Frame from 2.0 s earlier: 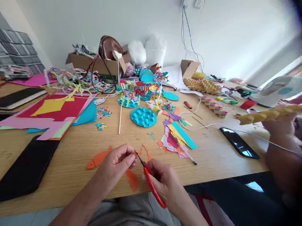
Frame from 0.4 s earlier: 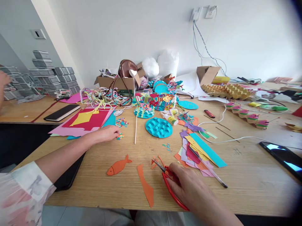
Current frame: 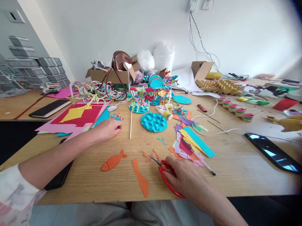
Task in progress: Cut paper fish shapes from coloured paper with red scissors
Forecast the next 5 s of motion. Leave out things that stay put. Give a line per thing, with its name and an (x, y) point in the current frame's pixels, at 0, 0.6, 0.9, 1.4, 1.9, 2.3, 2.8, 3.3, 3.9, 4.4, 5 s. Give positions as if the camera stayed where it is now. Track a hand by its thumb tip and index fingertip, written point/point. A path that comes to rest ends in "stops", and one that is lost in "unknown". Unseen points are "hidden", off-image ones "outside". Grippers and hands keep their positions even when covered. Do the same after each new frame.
red-handled scissors: (166, 174) (188, 177) (189, 173) (190, 158) (172, 153) (168, 150) (168, 153) (179, 177) (163, 177) (164, 177) (164, 180)
small orange paper scrap: (156, 154) (156, 154) (160, 163) (168, 151) (159, 155) (155, 147) (153, 152) (144, 139) (153, 146) (153, 148) (151, 150)
left hand: (120, 130)/(121, 134) (157, 159)/(160, 160) (157, 157)/(158, 161) (159, 150)/(161, 152) (160, 154)/(163, 154) (154, 144)/(154, 149) (150, 149)/(151, 153) (141, 141)/(141, 142) (153, 147)/(151, 149) (154, 150)/(152, 153) (153, 152)/(153, 156)
right hand: (165, 170)/(168, 176) (180, 164)/(187, 175) (176, 162)/(182, 171) (174, 158)/(179, 155) (163, 152)/(168, 150) (155, 152)/(162, 147) (154, 156)/(162, 150) (167, 165)/(172, 172) (153, 165)/(161, 175) (153, 166)/(161, 176) (154, 171)/(165, 181)

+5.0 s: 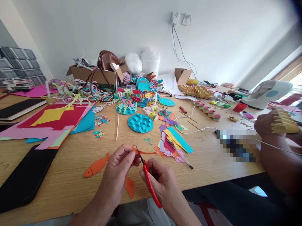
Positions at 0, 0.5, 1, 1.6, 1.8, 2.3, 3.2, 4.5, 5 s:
red-handled scissors: (148, 178) (149, 180) (149, 180) (148, 180) (149, 181) (149, 182) (149, 183) (148, 186) (148, 186)
small orange paper scrap: (136, 150) (135, 152) (134, 152) (136, 154) (137, 154) (135, 155) (135, 157) (135, 161) (134, 161)
left hand: (138, 152)/(138, 156) (136, 151)/(137, 156) (135, 150)/(135, 156) (138, 156)/(139, 162) (137, 157)/(138, 162) (134, 156)/(134, 161) stops
right hand: (139, 170)/(150, 179) (140, 172)/(152, 181) (140, 174)/(150, 182) (139, 174)/(150, 182) (140, 174)/(151, 183) (140, 176)/(151, 184) (140, 177)/(149, 187) stops

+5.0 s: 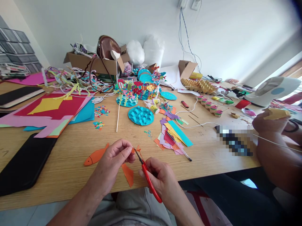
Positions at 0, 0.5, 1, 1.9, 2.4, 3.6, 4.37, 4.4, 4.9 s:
red-handled scissors: (147, 175) (147, 175) (150, 173) (150, 147) (147, 174) (147, 172) (147, 172) (147, 172) (148, 164)
small orange paper scrap: (134, 151) (133, 150) (133, 150) (139, 150) (134, 146) (134, 149) (131, 149) (130, 149) (101, 126)
left hand: (133, 147)/(133, 153) (134, 150)/(134, 155) (134, 150)/(133, 156) (140, 149)/(141, 156) (133, 146)/(135, 152) (134, 149)/(136, 154) (130, 148)/(131, 155) (130, 148)/(130, 155) (103, 125)/(99, 129)
right hand: (138, 169)/(148, 177) (136, 168)/(147, 178) (140, 167)/(149, 175) (138, 147)/(146, 145) (136, 168)/(145, 174) (135, 165)/(147, 174) (137, 166)/(148, 175) (138, 166)/(148, 174) (149, 160)/(152, 164)

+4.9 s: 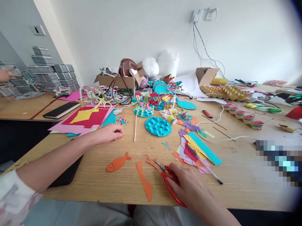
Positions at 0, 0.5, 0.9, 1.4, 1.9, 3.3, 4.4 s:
red-handled scissors: (168, 180) (172, 177) (177, 177) (181, 186) (183, 190) (184, 179) (184, 179)
left hand: (123, 135)/(120, 138) (120, 133)/(121, 130) (129, 151)/(133, 153) (139, 166)/(140, 168) (140, 166)/(141, 169) (149, 154)/(149, 161) (161, 156)/(156, 155)
right hand: (168, 174)/(171, 181) (170, 173)/(174, 179) (177, 174)/(179, 177) (180, 182)/(183, 187) (183, 187)/(186, 192) (157, 166)/(155, 163) (156, 158)/(158, 157)

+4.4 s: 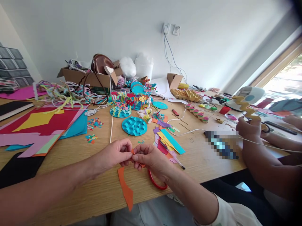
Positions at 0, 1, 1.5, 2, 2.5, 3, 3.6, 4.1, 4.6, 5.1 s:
purple paper scrap: (164, 124) (164, 124) (164, 124) (164, 124) (164, 124) (164, 124) (164, 124) (167, 125) (168, 122) (169, 120)
left hand: (135, 155)/(131, 155) (146, 126)/(152, 122) unknown
right hand: (130, 158)/(133, 157) (160, 112)/(161, 111) (163, 114)/(164, 113) (164, 116)/(165, 114) (168, 122)/(164, 121) (157, 150)/(154, 152) (170, 127)/(171, 125) (169, 127)/(169, 125) (170, 125)/(170, 124) (170, 124)/(170, 122)

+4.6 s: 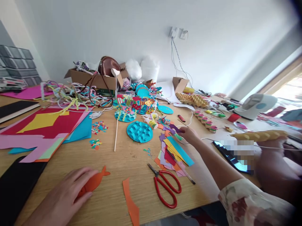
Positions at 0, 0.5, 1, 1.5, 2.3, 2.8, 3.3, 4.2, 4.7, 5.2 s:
red-handled scissors: (164, 183) (164, 183) (164, 183) (164, 183) (161, 185) (162, 181) (162, 181) (155, 169) (160, 214) (160, 204)
purple paper scrap: (175, 129) (177, 127) (161, 131) (130, 182) (117, 166) (106, 162) (121, 168) (132, 168) (141, 159) (148, 166)
left hand: (90, 186)/(98, 173) (91, 185)/(98, 172) (102, 189)/(107, 190) (127, 175)/(133, 181) (118, 168)/(115, 175) (106, 165)/(105, 165) (120, 173)/(119, 163) (124, 169)/(120, 177) (134, 164)/(130, 174) (143, 171)/(139, 182)
right hand: (177, 132)/(177, 130) (177, 131)/(177, 129) (167, 137)/(164, 138) (144, 173)/(136, 175) (160, 181)/(160, 187) (168, 181)/(165, 181) (148, 182)/(155, 178) (144, 166)/(152, 168) (144, 205)/(155, 220) (147, 188)/(148, 205)

